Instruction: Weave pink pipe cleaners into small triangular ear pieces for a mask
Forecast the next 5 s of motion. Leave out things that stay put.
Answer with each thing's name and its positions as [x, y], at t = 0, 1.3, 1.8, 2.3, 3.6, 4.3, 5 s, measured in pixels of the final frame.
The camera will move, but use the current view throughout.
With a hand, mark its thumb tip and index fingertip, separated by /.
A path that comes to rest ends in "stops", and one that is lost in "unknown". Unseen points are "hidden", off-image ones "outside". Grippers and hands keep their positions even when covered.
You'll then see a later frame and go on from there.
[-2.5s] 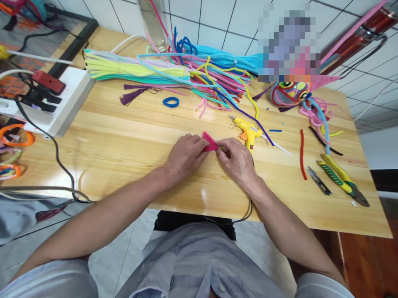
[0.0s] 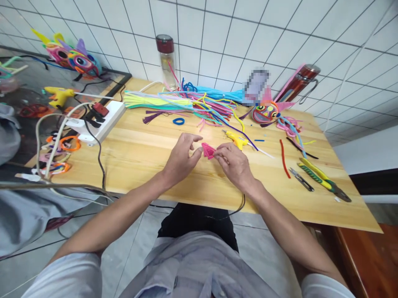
yellow hot glue gun: [238, 140] [260, 132] [253, 169] [249, 172] [248, 165] [251, 141] [246, 128]
pink pipe cleaner triangle outline: [208, 151] [207, 168] [209, 168] [209, 168] [209, 167] [209, 151] [212, 145]
left hand: [200, 148]/[202, 141] [198, 167]/[201, 170] [207, 171]/[206, 174] [207, 171]/[205, 175] [207, 170]/[206, 174] [211, 156]/[212, 154] [217, 144]/[218, 142]
right hand: [216, 155]/[211, 157] [256, 145]/[258, 144] [247, 179]/[247, 178] [244, 182]/[244, 183] [242, 173]/[240, 171] [237, 153]/[239, 147] [230, 138]/[230, 133]

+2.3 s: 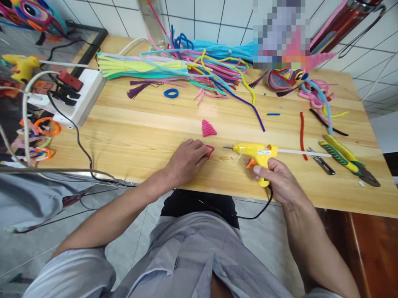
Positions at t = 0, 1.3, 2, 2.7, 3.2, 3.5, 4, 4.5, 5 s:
yellow hot glue gun: [257, 156] [256, 146] [265, 113] [260, 92] [250, 99] [248, 104] [248, 106] [246, 107] [244, 109]
pink pipe cleaner triangle outline: [210, 151] [208, 149] [207, 131] [210, 121] [212, 122] [212, 122] [212, 124] [213, 125] [210, 123]
left hand: [207, 154]/[205, 159] [206, 153]/[206, 157] [208, 137]/[210, 134] [217, 121]/[218, 118] [222, 120]/[213, 124] [225, 122]/[216, 129] [222, 125]/[218, 132] [223, 126]/[217, 132] [220, 126]/[215, 130]
right hand: [250, 167]/[250, 167] [249, 157]/[246, 154] [243, 132]/[247, 124] [234, 110]/[235, 104] [223, 119]/[228, 109] [222, 123]/[227, 113] [222, 124]/[226, 115] [222, 121]/[226, 115] [219, 124]/[223, 118]

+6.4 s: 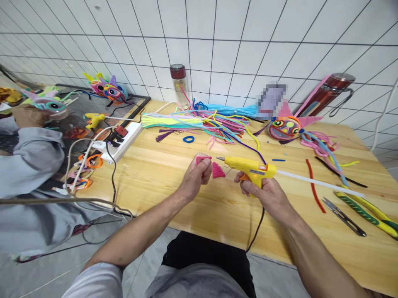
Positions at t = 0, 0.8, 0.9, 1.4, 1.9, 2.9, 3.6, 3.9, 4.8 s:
yellow hot glue gun: [252, 170] [256, 170] [256, 169] [256, 170] [256, 171] [256, 171] [256, 172] [256, 171] [261, 161]
pink pipe cleaner triangle outline: [203, 160] [209, 158] [209, 158] [210, 159] stops
right hand: [239, 181]/[236, 179] [245, 179]/[240, 179] [245, 179]/[240, 179] [245, 182]/[241, 182] [245, 181]/[244, 184] [245, 181]/[247, 188] [245, 181]/[249, 189] [245, 181]/[249, 189] [252, 163]/[253, 178]

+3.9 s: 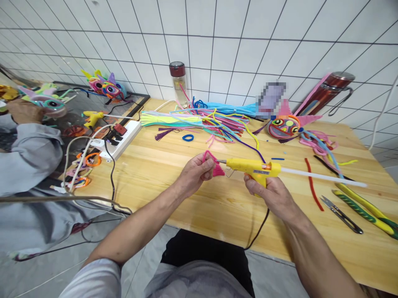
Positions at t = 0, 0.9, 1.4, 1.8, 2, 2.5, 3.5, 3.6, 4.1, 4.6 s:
yellow hot glue gun: [256, 170] [261, 160] [242, 164] [240, 161] stops
pink pipe cleaner triangle outline: [210, 157] [211, 159] [214, 162] [213, 162] [215, 162] [217, 164] [217, 165] stops
left hand: [218, 159]/[209, 166] [218, 160]/[212, 166] [220, 164]/[218, 169] [219, 164]/[220, 169] [220, 165]/[220, 170] [223, 165]/[221, 171] [225, 169]/[221, 173] [225, 168]/[222, 173] stops
right hand: [244, 179]/[248, 187] [251, 162]/[252, 176] [238, 168]/[242, 167] [224, 168]/[222, 169] [224, 168]/[224, 171] [227, 170]/[227, 169] stops

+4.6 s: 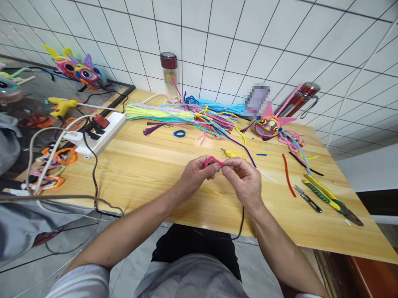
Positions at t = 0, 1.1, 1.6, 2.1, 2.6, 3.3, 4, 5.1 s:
pink pipe cleaner triangle outline: [213, 161] [213, 164] [214, 166] [216, 172] stops
right hand: [222, 166]/[221, 165] [222, 164]/[221, 166] [223, 163]/[223, 169] [224, 165]/[225, 173] [220, 165]/[221, 171] [221, 164]/[220, 168] [217, 167]/[219, 173] [220, 168]/[221, 172]

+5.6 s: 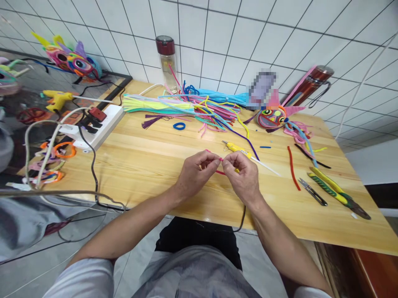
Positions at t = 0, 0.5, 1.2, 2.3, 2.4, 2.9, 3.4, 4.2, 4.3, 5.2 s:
pink pipe cleaner triangle outline: [220, 167] [219, 167] [220, 168] [222, 157] [223, 157] [220, 159] [224, 163] [225, 164] [225, 162] hidden
left hand: [219, 161]/[220, 164] [219, 162]/[221, 161] [222, 163]/[220, 163] [214, 154]/[210, 156] [214, 154]/[210, 156] [215, 154]/[211, 157] [221, 155]/[217, 156] [221, 161]/[215, 166] [220, 159]/[214, 166] [228, 167]/[229, 167]
right hand: [223, 160]/[224, 166] [223, 161]/[224, 166] [224, 163]/[224, 167] [239, 147]/[237, 152] [241, 147]/[239, 151] [227, 153]/[226, 157] [229, 155]/[229, 162] [227, 156]/[229, 164] [227, 154]/[229, 160] [232, 163]/[232, 167]

